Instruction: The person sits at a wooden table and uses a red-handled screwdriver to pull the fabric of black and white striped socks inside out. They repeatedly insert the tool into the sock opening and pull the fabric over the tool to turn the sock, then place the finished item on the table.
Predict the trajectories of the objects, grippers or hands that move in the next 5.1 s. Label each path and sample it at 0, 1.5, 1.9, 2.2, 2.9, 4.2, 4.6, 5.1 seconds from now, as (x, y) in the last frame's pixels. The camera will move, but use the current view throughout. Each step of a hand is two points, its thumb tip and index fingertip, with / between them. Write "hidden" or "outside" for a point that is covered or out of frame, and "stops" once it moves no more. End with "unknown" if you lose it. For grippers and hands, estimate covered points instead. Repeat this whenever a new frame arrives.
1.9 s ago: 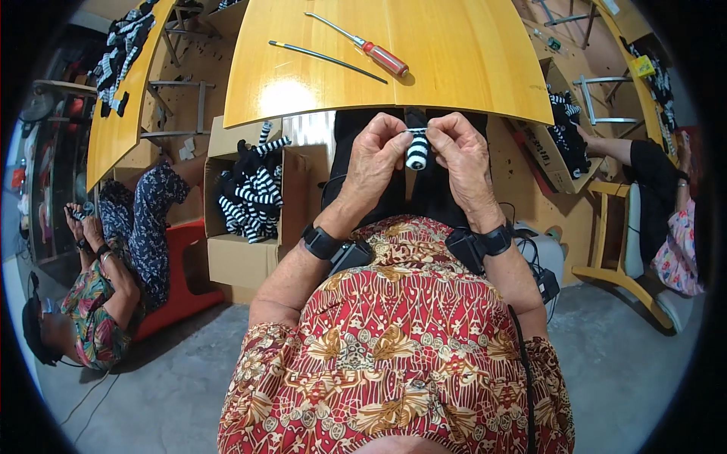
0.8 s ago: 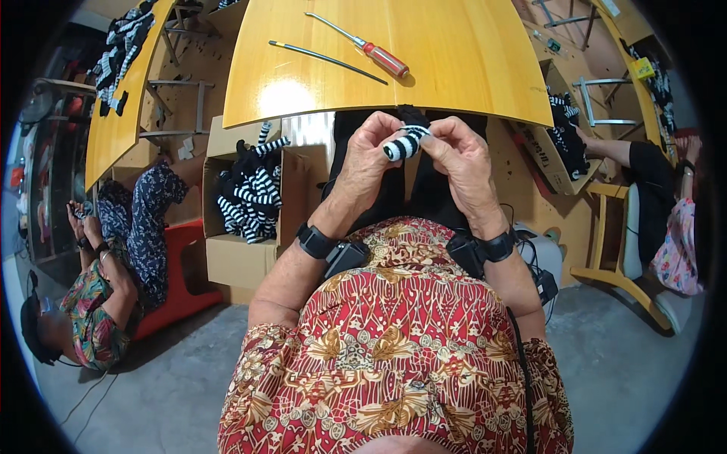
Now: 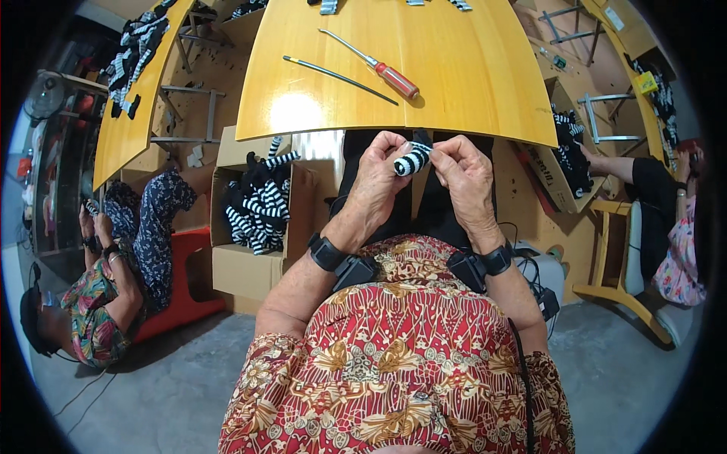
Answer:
black and white striped sock: (415, 158) (417, 151) (421, 152) (421, 159) (417, 155) (408, 181) (403, 178) (428, 160)
left hand: (407, 139)/(406, 144) (411, 141)/(405, 137) (414, 143)/(413, 144) (417, 146)/(414, 143) (411, 141)/(409, 142) (407, 163)/(407, 156) (406, 166)/(406, 162) (424, 163)/(419, 162)
right hand: (433, 154)/(434, 158) (432, 146)/(431, 151) (434, 149)/(434, 152) (436, 149)/(438, 152) (432, 145)/(436, 150) (425, 176)/(428, 170) (410, 195)/(416, 182) (426, 195)/(425, 179)

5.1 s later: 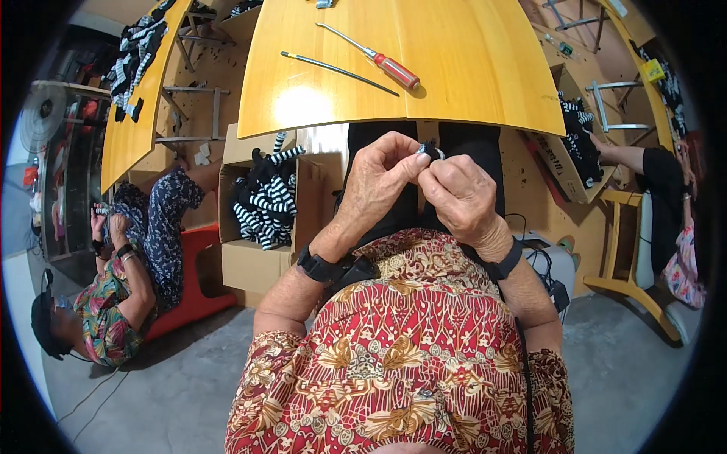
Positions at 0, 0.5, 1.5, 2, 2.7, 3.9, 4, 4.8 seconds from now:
black and white striped sock: (429, 153) (429, 163) (405, 146) (378, 138) (343, 122) (333, 108) (337, 107) (318, 61)
red-handled screwdriver: (374, 56) (374, 56) (374, 56) (374, 56) (387, 55) (423, 179) (427, 179) (422, 166)
left hand: (425, 157)/(421, 155) (423, 160)/(417, 159) (390, 128)/(410, 127) (381, 120)/(381, 108) (323, 100)/(337, 98) (308, 90)/(319, 87) (309, 88)/(319, 87) (315, 60)/(349, 57)
right hand: (429, 189)/(427, 173) (434, 166)/(441, 158) (422, 163)/(421, 146) (426, 148)/(427, 135) (417, 88)/(407, 64) (456, 213)/(448, 182) (458, 212)/(450, 180) (450, 200)/(446, 165)

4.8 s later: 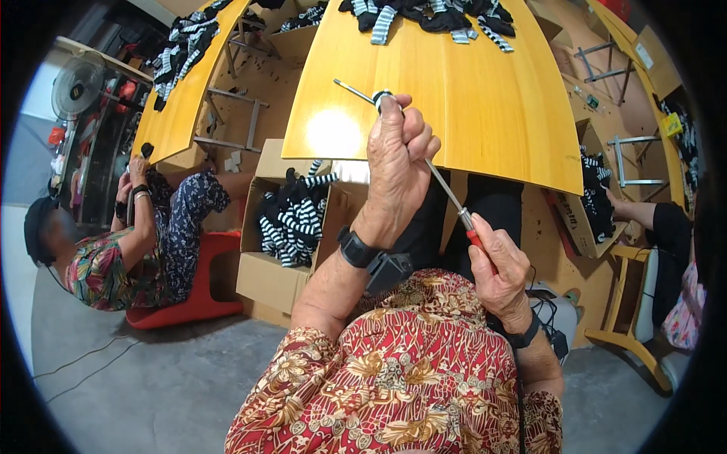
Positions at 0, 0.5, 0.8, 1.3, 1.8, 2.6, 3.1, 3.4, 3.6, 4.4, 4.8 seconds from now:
black and white striped sock: (383, 99) (402, 104) (387, 110) (417, 148) (404, 121) (387, 145) (379, 162) (369, 154) (379, 161) (377, 154) (351, 140)
red-handled screwdriver: (459, 210) (457, 190) (448, 183) (455, 195) (467, 212) (486, 143) (432, 113) (434, 115) (434, 115) (435, 113) (454, 192)
left hand: (381, 98)/(410, 100) (421, 115)/(445, 120) (402, 108)/(427, 113) (357, 70)/(396, 64) (403, 95)/(442, 93) (378, 104)/(394, 103) (373, 112)/(383, 110) (351, 111)/(379, 112) (361, 114)/(382, 113) (355, 114)/(371, 114) (322, 114)/(339, 109)
right hand: (478, 243)/(480, 211) (473, 217)/(471, 186) (462, 209)/(461, 179) (474, 229)/(474, 201) (471, 218)/(470, 190) (504, 177)/(503, 151) (447, 141)/(445, 118) (434, 151)/(415, 130) (343, 274)/(291, 268) (445, 135)/(446, 112) (485, 228)/(476, 200)

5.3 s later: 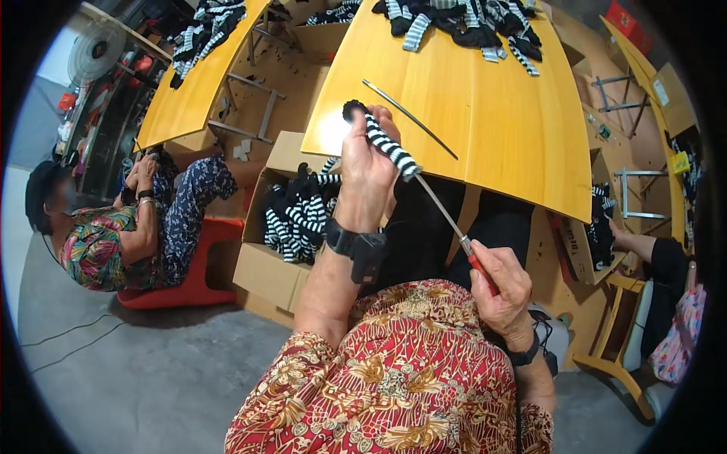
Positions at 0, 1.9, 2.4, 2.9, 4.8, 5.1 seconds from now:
black and white striped sock: (383, 141) (466, 158) (441, 157) (453, 162) (444, 162) (428, 167)
red-handled screwdriver: (459, 234) (500, 246) (488, 244) (500, 247) (484, 243) (483, 249)
left hand: (352, 109)/(369, 109) (425, 124)/(425, 106) (404, 121)/(392, 82) (412, 137)/(394, 91) (417, 127)/(406, 127) (396, 120)/(399, 101)
right hand: (480, 272)/(479, 242) (509, 253)/(500, 220) (508, 267)/(493, 238) (523, 258)/(505, 231) (493, 252)/(485, 222) (492, 254)/(480, 226)

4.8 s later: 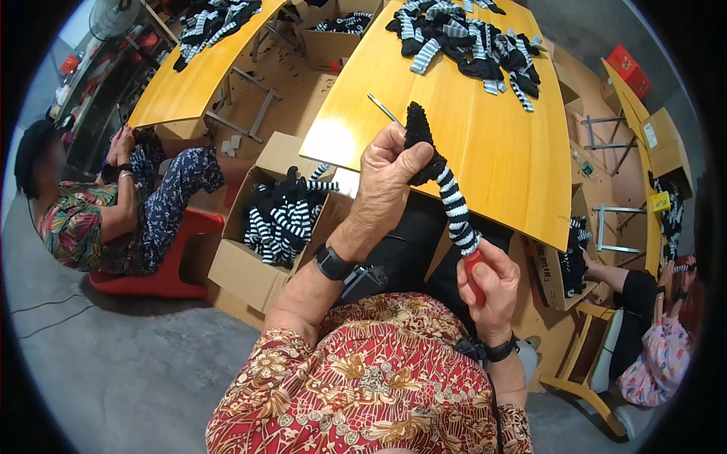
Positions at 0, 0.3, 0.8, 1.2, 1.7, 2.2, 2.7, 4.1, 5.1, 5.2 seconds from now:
black and white striped sock: (445, 182) (432, 184) (440, 169) (444, 173) (437, 184) (442, 184) (443, 196) (446, 201) (448, 191) (451, 193)
red-handled screwdriver: (471, 259) (470, 265) (475, 245) (471, 252) (475, 253) (474, 253) (480, 266) (480, 266) (484, 258) (488, 264)
left hand: (427, 147)/(415, 145) (411, 138)/(414, 121) (417, 131)/(430, 131) (416, 144)/(422, 140) (415, 136)/(427, 144) (427, 150)/(443, 167) (395, 165)/(416, 128) (437, 170)/(436, 170) (427, 149)/(435, 141) (430, 150)/(433, 142)
right hand: (478, 269)/(473, 241) (477, 270)/(468, 244) (475, 253)/(481, 228) (476, 260)/(478, 232) (481, 259)/(470, 232) (484, 257)/(474, 227) (495, 261)/(471, 238) (490, 273)/(480, 251) stops

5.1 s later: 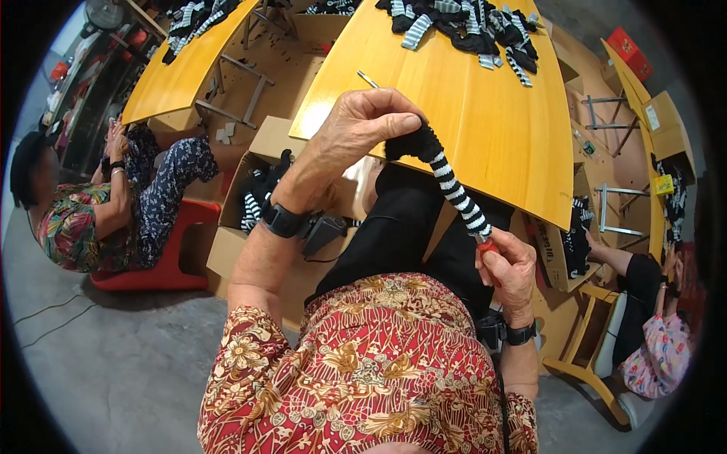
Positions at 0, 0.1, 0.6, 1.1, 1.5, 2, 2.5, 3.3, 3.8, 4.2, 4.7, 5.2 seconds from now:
black and white striped sock: (441, 168) (444, 170) (443, 152) (431, 142) (436, 156) (425, 166) (448, 162) (433, 174) (427, 141) (434, 150) (430, 157) (416, 119)
red-handled screwdriver: (483, 239) (487, 246) (479, 226) (465, 219) (477, 231) (465, 236) (470, 229) (460, 209) (465, 213) (466, 222) (463, 221) (503, 215)
left hand: (416, 124)/(424, 117) (420, 125)/(423, 118) (422, 109)/(429, 99) (410, 111)/(399, 85) (406, 123)/(411, 129) (405, 126)/(412, 118) (431, 137)/(445, 135) (435, 136)/(434, 128) (398, 107)/(403, 105) (416, 126)/(422, 118) (416, 128)/(420, 128) (381, 111)/(385, 111)
right hand: (486, 256)/(483, 230) (488, 257)/(483, 232) (480, 242)/(489, 215) (480, 235)/(467, 217) (477, 246)/(481, 218) (469, 249)/(472, 221) (474, 235)/(474, 210) (473, 230)/(469, 207) (469, 232)/(477, 207) (469, 242)/(474, 214) (465, 239)/(464, 213) (517, 245)/(513, 221)

